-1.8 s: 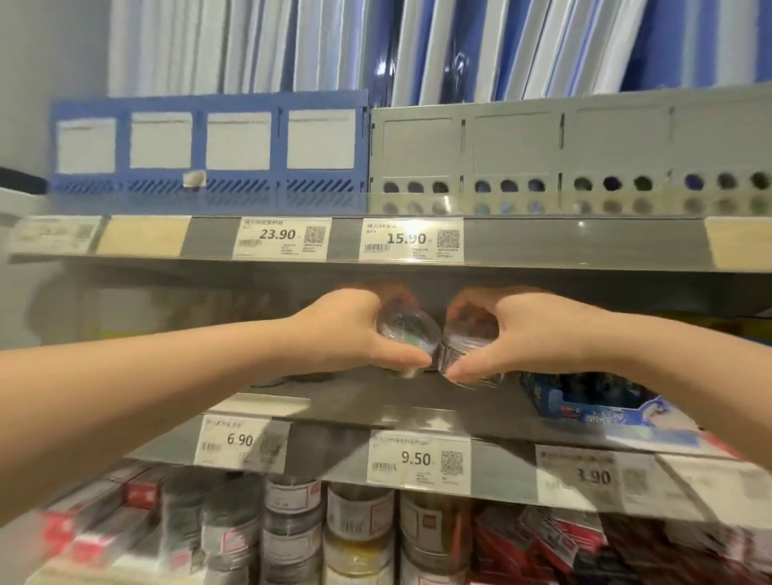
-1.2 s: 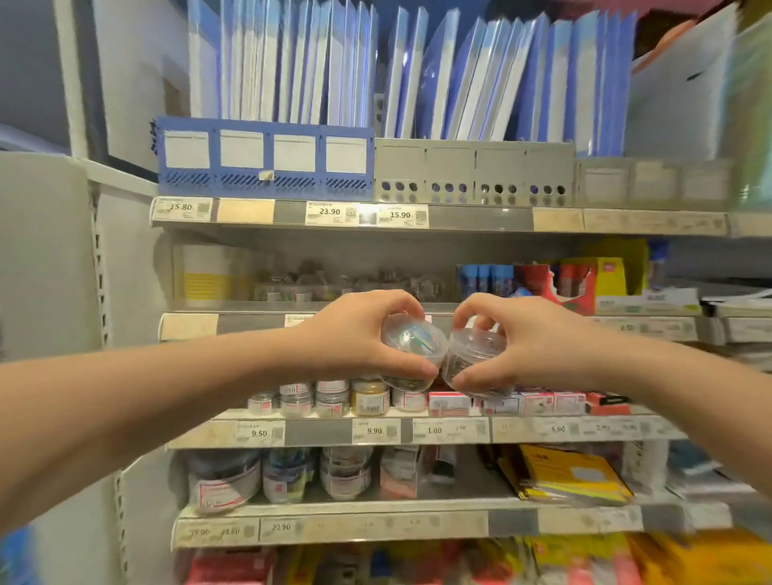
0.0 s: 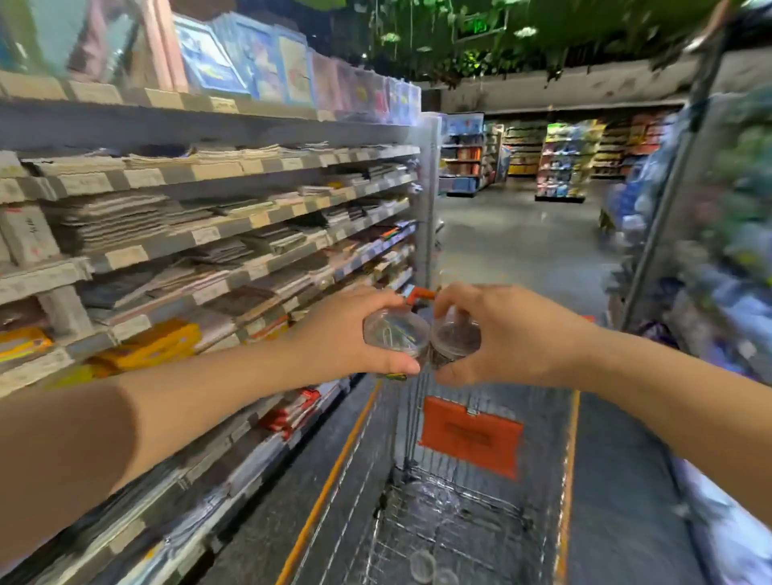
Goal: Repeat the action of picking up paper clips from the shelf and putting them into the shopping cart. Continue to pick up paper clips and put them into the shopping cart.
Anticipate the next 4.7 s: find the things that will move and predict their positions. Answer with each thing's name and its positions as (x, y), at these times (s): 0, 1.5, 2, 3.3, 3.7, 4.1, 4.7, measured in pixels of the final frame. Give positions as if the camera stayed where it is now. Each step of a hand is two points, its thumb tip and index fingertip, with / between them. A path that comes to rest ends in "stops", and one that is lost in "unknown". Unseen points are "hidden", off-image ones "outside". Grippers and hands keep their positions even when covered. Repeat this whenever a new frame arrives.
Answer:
clear round tub of paper clips: (396, 339) (400, 574) outside outside hidden hidden hidden
clear round tub of paper clips: (456, 338) outside outside outside hidden hidden hidden
left hand: (420, 363)/(415, 295) (413, 568)/(404, 540) outside/(400, 563) (468, 447)/(460, 434) outside unknown
right hand: (428, 376)/(431, 312) outside/(484, 567) outside (537, 437)/(512, 425) outside unknown

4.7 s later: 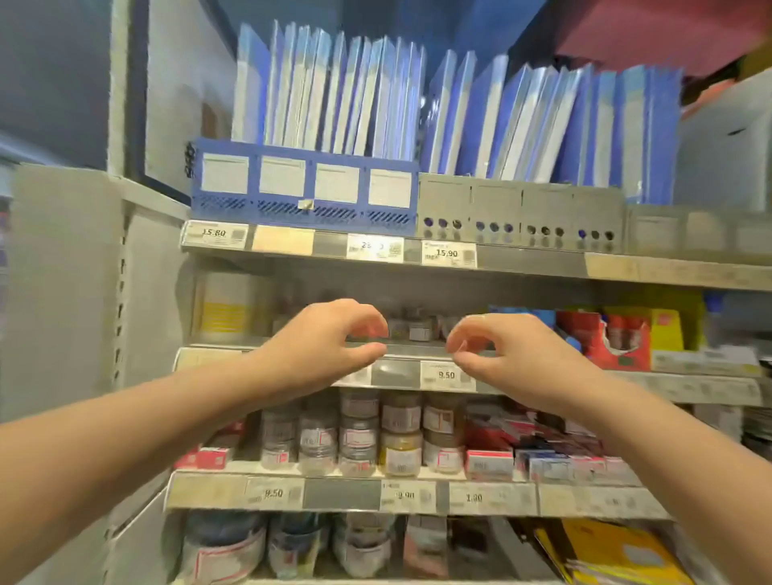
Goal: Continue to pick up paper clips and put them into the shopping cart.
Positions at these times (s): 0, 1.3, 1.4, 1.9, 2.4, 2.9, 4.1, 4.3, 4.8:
clear round tub of paper clips: hidden (337, 318) (346, 311) (407, 348) outside hidden hidden hidden hidden
clear round tub of paper clips: hidden (360, 316) (370, 309) (460, 345) outside hidden hidden hidden hidden
left hand: (389, 342)/(390, 334) (354, 335)/(361, 306) (365, 329)/(372, 298) (437, 379)/(438, 336) outside unknown
right hand: (449, 350)/(442, 355) (345, 333)/(344, 311) (353, 326)/(352, 307) (435, 362)/(429, 325) outside/(763, 527) unknown

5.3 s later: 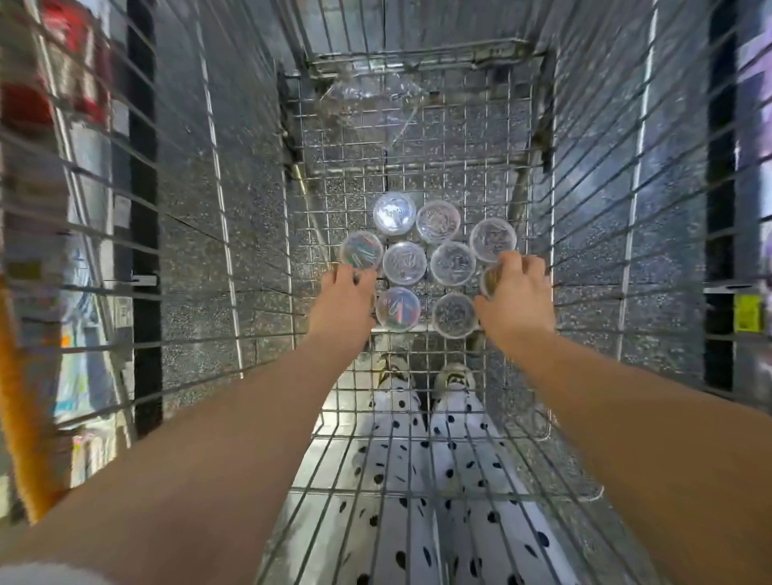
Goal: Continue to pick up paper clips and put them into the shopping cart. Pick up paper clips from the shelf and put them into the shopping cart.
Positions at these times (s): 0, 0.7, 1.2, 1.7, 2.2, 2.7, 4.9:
left hand: (367, 313)/(366, 274) (340, 277)/(357, 226) (346, 204)/(397, 39) unknown
right hand: (484, 298)/(502, 260) (499, 276)/(507, 225) (588, 172)/(620, 16) unknown

